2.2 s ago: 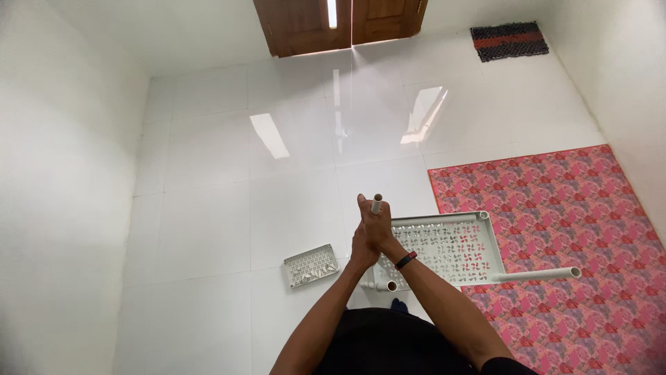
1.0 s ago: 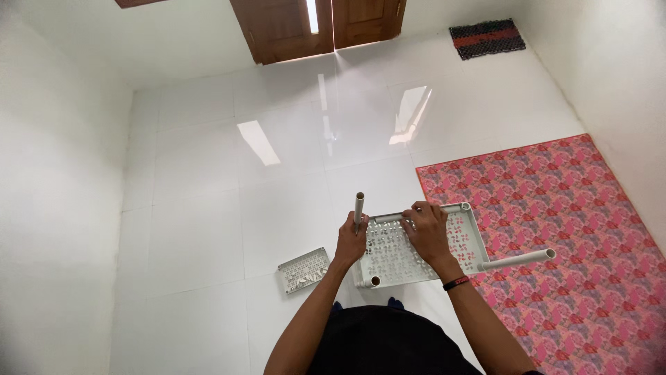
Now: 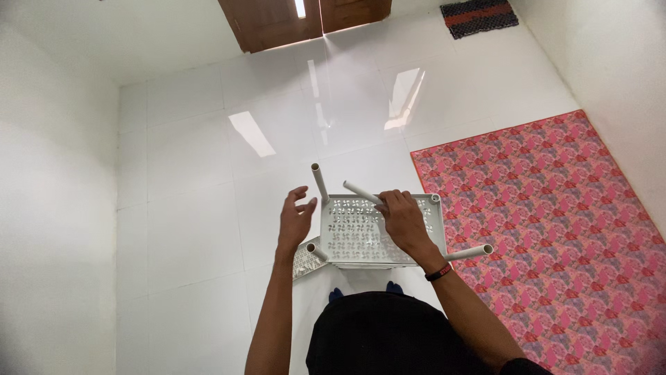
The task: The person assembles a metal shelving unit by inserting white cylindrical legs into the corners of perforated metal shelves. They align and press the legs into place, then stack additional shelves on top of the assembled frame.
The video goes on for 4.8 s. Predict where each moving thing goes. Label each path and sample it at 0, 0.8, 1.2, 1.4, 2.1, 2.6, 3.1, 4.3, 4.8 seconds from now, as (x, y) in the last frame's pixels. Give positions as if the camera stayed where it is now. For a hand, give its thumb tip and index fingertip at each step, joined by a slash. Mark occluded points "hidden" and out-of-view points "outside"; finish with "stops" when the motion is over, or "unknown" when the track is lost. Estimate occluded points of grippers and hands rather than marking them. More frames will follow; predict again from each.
perforated shelving unit: (381, 229) (381, 229) (360, 233) (355, 237) (353, 235) (357, 235) (357, 241) (360, 234) (362, 234)
white cylindrical leg: (370, 197) (451, 170) (430, 181) (429, 183) (418, 192) (421, 192) (420, 196) (425, 192) (427, 189)
left hand: (314, 199)/(305, 188) (401, 218)/(398, 209) (402, 216)/(401, 205) (398, 214)/(402, 200) (410, 209)/(407, 203) (405, 209)/(409, 202) (404, 216)/(411, 214) (404, 207)/(408, 210) (408, 207)/(410, 210)
right hand: (377, 208)/(380, 199) (443, 186)/(451, 167) (424, 186)/(428, 178) (424, 190)/(428, 183) (403, 192)/(406, 190) (406, 176)/(412, 199) (399, 198)/(418, 209) (414, 175)/(417, 199) (404, 182)/(419, 199)

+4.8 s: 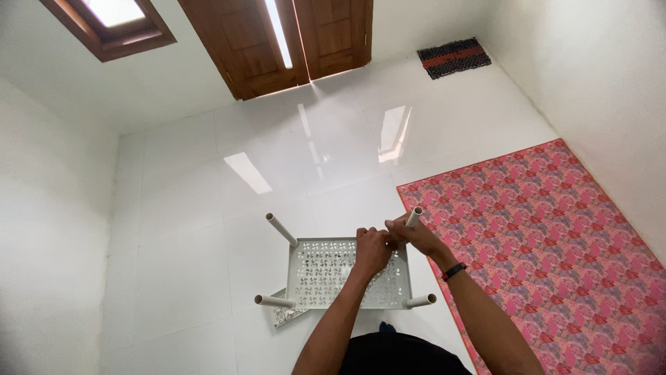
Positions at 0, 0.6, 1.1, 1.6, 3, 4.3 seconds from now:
right hand: (386, 219)/(402, 235) (392, 216)/(407, 231) (395, 211)/(404, 232) (389, 226)/(401, 241) (401, 213)/(407, 237) (393, 222)/(404, 237)

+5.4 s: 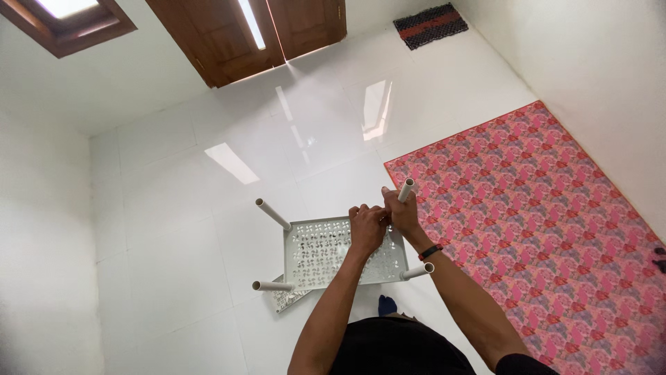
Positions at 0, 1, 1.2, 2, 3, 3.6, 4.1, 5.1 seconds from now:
right hand: (385, 189)/(394, 209) (392, 179)/(392, 203) (383, 184)/(395, 202) (384, 185)/(392, 204) (381, 193)/(390, 204) (395, 178)/(396, 201) (377, 199)/(394, 213) (386, 185)/(393, 209)

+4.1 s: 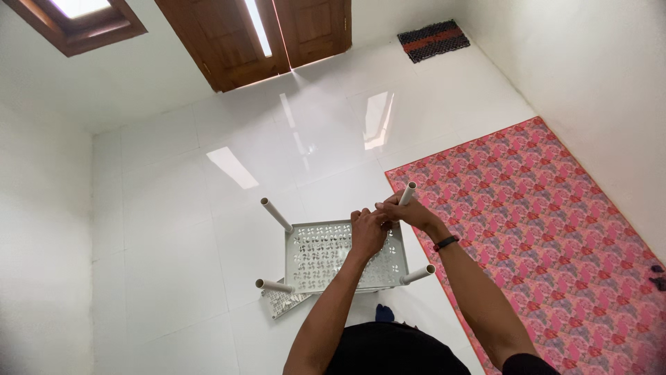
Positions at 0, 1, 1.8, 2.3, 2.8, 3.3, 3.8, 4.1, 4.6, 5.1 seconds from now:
right hand: (378, 204)/(394, 218) (387, 190)/(393, 214) (388, 189)/(398, 212) (383, 195)/(394, 211) (391, 188)/(395, 209) (384, 200)/(394, 215) (391, 187)/(393, 209) (383, 203)/(394, 215) (390, 186)/(393, 208) (386, 190)/(400, 208)

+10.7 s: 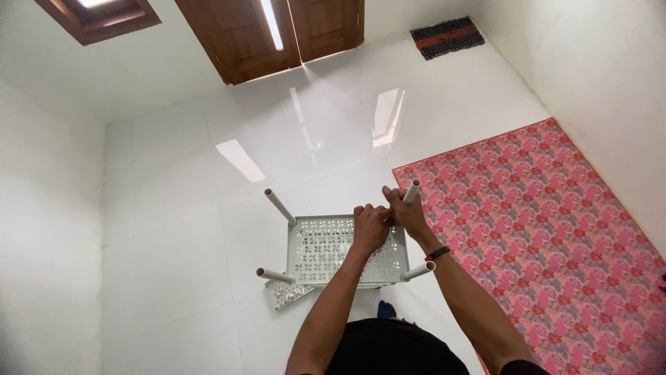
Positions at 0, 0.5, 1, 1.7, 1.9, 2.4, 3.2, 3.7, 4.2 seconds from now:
right hand: (387, 189)/(400, 208) (392, 187)/(398, 210) (390, 198)/(399, 208) (388, 186)/(396, 207) (387, 198)/(398, 211) (399, 184)/(399, 208) (399, 183)/(399, 208) (388, 195)/(403, 212) (397, 185)/(398, 210)

